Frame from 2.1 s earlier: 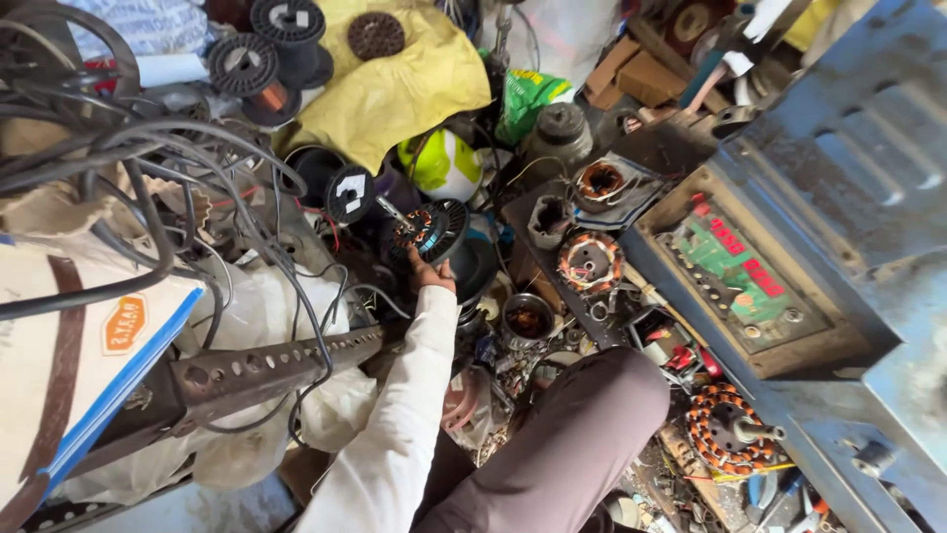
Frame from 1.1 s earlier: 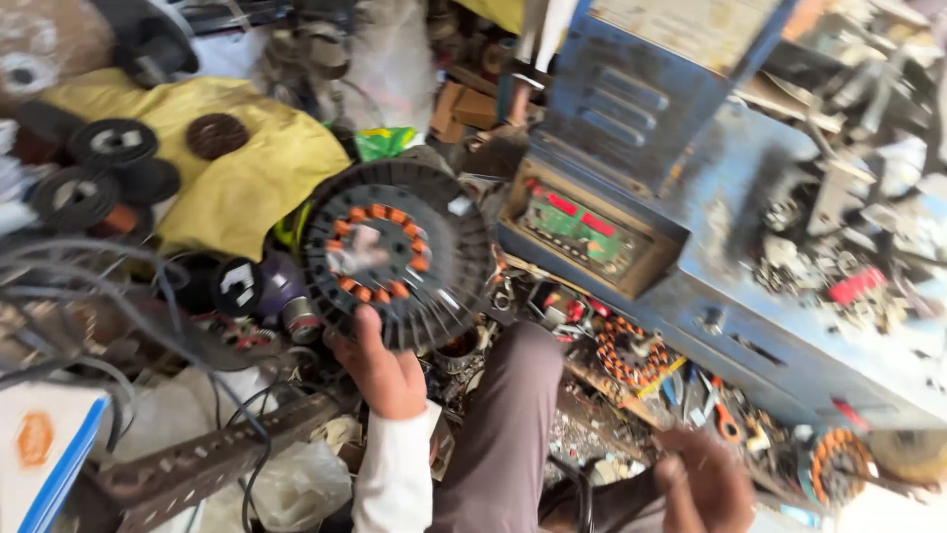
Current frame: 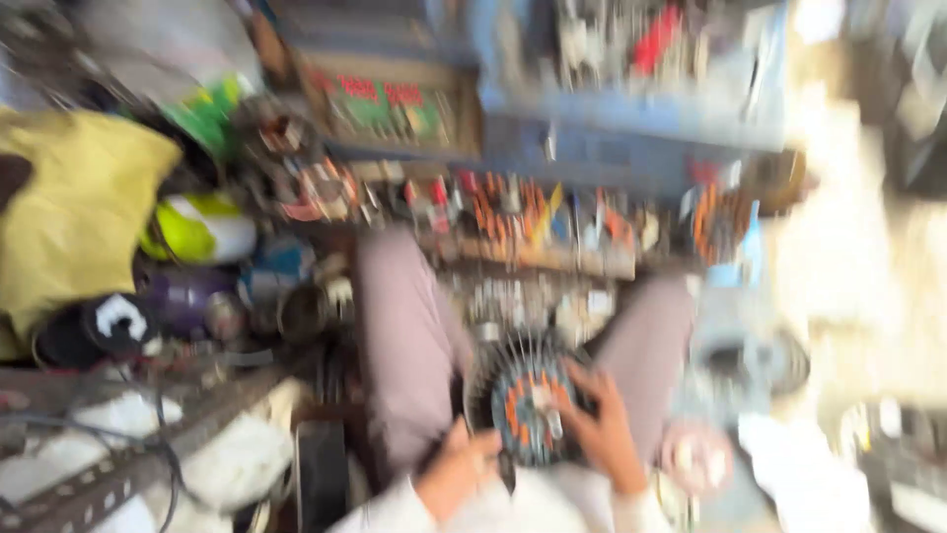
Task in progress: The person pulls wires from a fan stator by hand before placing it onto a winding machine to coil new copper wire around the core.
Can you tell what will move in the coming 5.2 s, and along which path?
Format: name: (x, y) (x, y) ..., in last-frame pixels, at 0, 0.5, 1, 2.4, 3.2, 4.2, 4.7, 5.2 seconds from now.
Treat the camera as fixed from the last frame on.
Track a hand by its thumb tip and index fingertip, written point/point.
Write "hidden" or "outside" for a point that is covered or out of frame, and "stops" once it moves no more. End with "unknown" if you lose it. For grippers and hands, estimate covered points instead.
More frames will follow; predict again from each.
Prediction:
fan stator with copper coils and steel shaft: (533, 410) (552, 403) (552, 398) (546, 411) (536, 392) stops
large black ribbed plastic spool: (525, 400) (547, 393) (546, 386) (536, 383) stops
left hand: (498, 438)/(495, 414) (516, 465)/(500, 402) (529, 423)/(536, 412) (552, 446)/(562, 417) (502, 366)/(510, 343) (523, 428)/(516, 414) (529, 429)/(522, 423) (527, 437)/(520, 431)
right hand: (558, 405)/(571, 367) (603, 407)/(613, 378) (562, 439)/(569, 426) (611, 406)/(616, 401) (574, 390)/(566, 377) (542, 421)/(554, 406) (537, 422)/(549, 405) (538, 431)/(546, 415)

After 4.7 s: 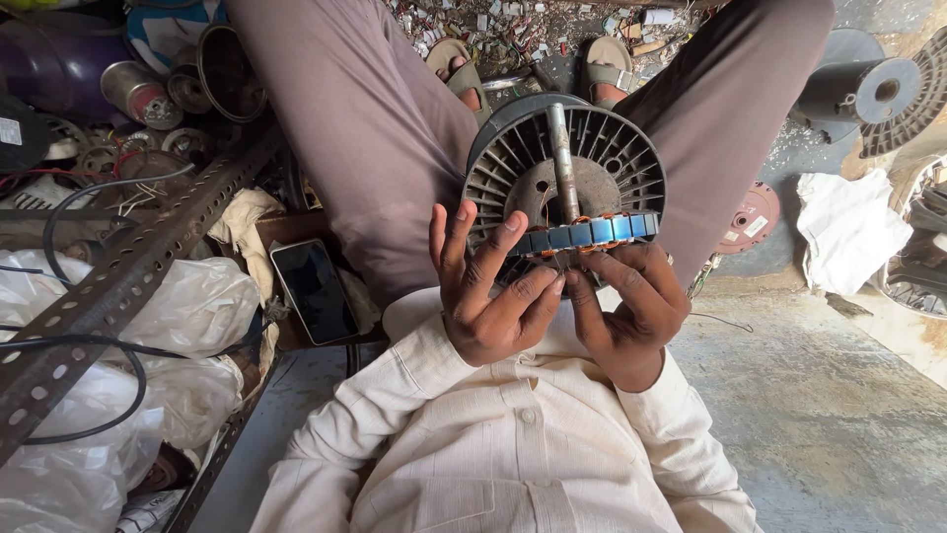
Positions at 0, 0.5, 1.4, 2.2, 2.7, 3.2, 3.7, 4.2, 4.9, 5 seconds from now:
left hand: (558, 279)/(548, 269) (555, 290)/(545, 280) (554, 292)/(561, 290) (559, 278)/(561, 271) (561, 291)/(565, 272) (547, 301)/(546, 300) (564, 289)/(576, 289) (579, 292)/(592, 299) (555, 286)/(561, 282) (556, 286)/(559, 279)
right hand: (571, 270)/(592, 252) (571, 283)/(587, 267) (566, 280)/(582, 272) (574, 275)/(590, 273) (570, 284)/(583, 280) (577, 286)/(593, 281) (586, 294)/(602, 287) (604, 273)/(614, 264) (567, 276)/(579, 263) (568, 276)/(578, 263)

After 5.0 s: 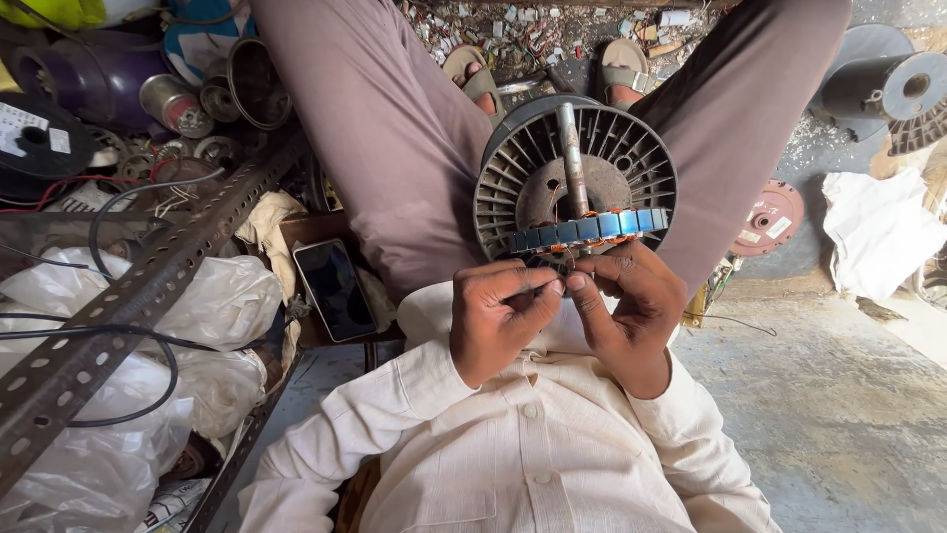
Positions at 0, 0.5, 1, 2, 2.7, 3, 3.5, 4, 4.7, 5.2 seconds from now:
left hand: (559, 285)/(562, 279) (564, 290)/(558, 276) (567, 298)/(561, 271) (545, 302)/(536, 276) (562, 274)/(553, 267) (562, 279)/(558, 267) (572, 294)/(560, 269) (576, 301)/(550, 280) (553, 282)/(554, 279) (548, 279)/(548, 270)
right hand: (570, 275)/(580, 263) (580, 269)/(587, 262) (576, 274)/(584, 260) (583, 286)/(590, 274) (582, 279)/(589, 266) (579, 278)/(592, 266) (568, 291)/(581, 286) (565, 284)/(580, 264) (557, 285)/(564, 272) (565, 280)/(571, 271)

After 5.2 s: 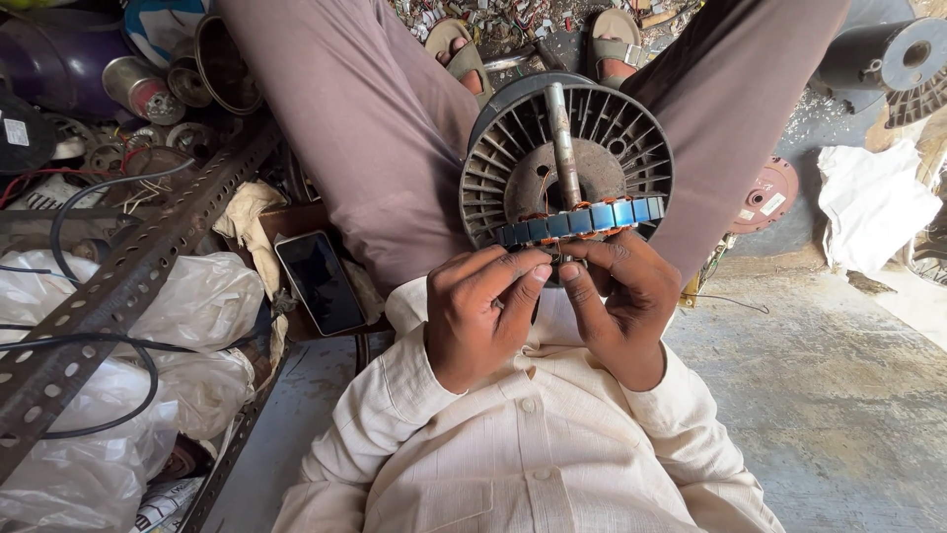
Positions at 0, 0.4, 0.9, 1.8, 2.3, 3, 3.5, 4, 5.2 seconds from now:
left hand: (545, 265)/(544, 255) (543, 263)/(542, 253) (544, 263)/(545, 249) (578, 284)/(571, 257) (558, 285)/(556, 261) (570, 269)/(564, 256) (562, 261)/(558, 251) (567, 277)/(567, 255) (569, 274)/(564, 263)
right hand: (562, 265)/(568, 255) (558, 268)/(562, 258) (561, 269)/(564, 249) (584, 266)/(595, 256) (595, 276)/(606, 262) (572, 266)/(587, 246) (580, 268)/(592, 256) (588, 280)/(599, 263) (581, 274)/(593, 263)

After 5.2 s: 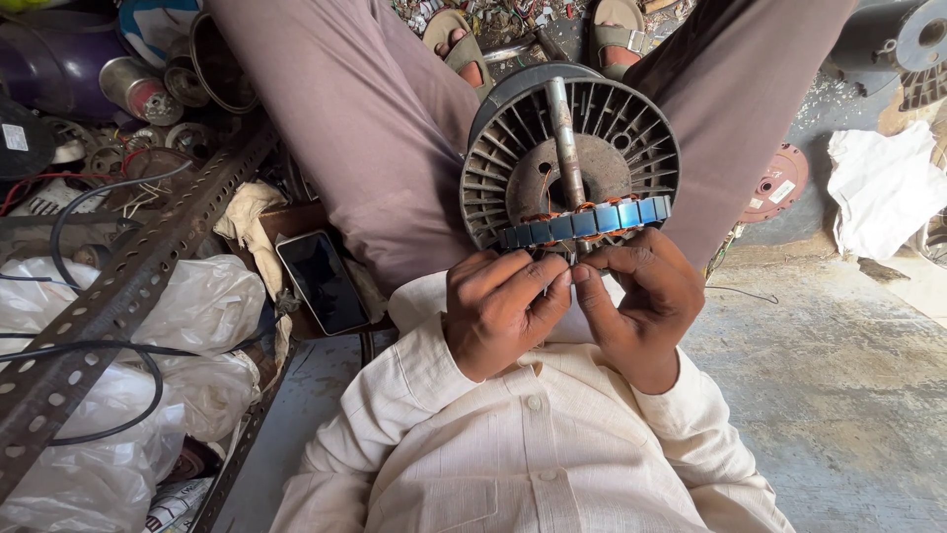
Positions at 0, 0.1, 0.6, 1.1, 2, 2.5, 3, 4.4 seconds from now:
left hand: (565, 270)/(559, 259) (569, 272)/(563, 258) (561, 290)/(563, 266) (596, 280)/(560, 251) (565, 266)/(566, 244) (599, 294)/(560, 247) (563, 264)/(560, 253) (607, 284)/(564, 267)
right hand: (578, 269)/(590, 258) (578, 271)/(589, 261) (584, 276)/(596, 256) (560, 271)/(575, 245) (576, 283)/(584, 266) (567, 275)/(586, 242) (578, 266)/(588, 252) (572, 271)/(593, 252)

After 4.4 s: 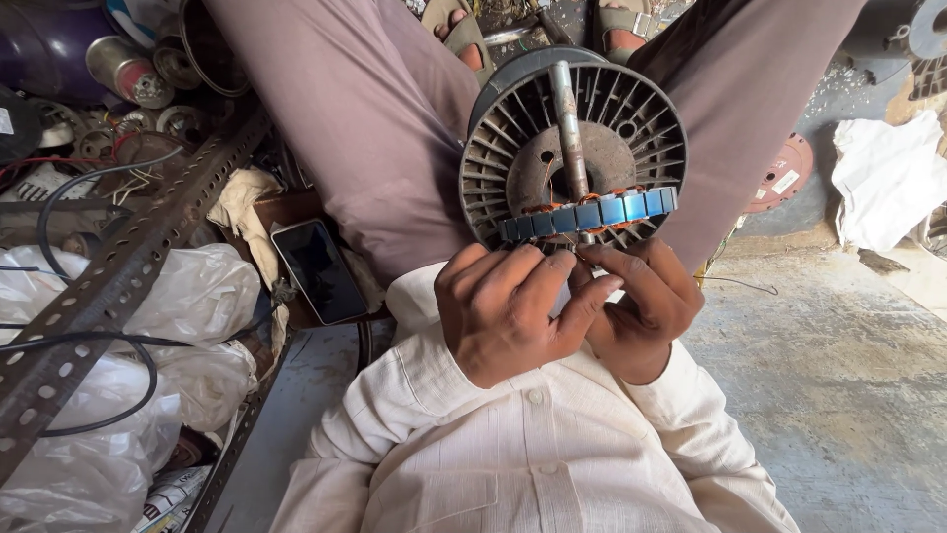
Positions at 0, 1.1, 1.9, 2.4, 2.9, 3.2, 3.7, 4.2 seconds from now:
fan stator with copper coils and steel shaft: (587, 215) (586, 216) (601, 238) (623, 240) (674, 264) stops
thin green wire sleeve: hidden hidden hidden hidden (656, 267) (656, 267) (651, 243) (946, 314)
left hand: (609, 281)/(566, 263) (577, 272)/(569, 244) (584, 315)/(563, 165) (550, 294)/(541, 236) (366, 256)/(337, 197) (418, 229)/(386, 160) (224, 238)/(150, 163) (704, 388)/(706, 373)
right hand: (573, 268)/(595, 249) (579, 278)/(588, 267) (699, 233)/(666, 217) (840, 216)/(846, 207) (709, 297)/(713, 298) (667, 268)/(663, 280) (621, 243)/(606, 247) (823, 297)/(817, 305)

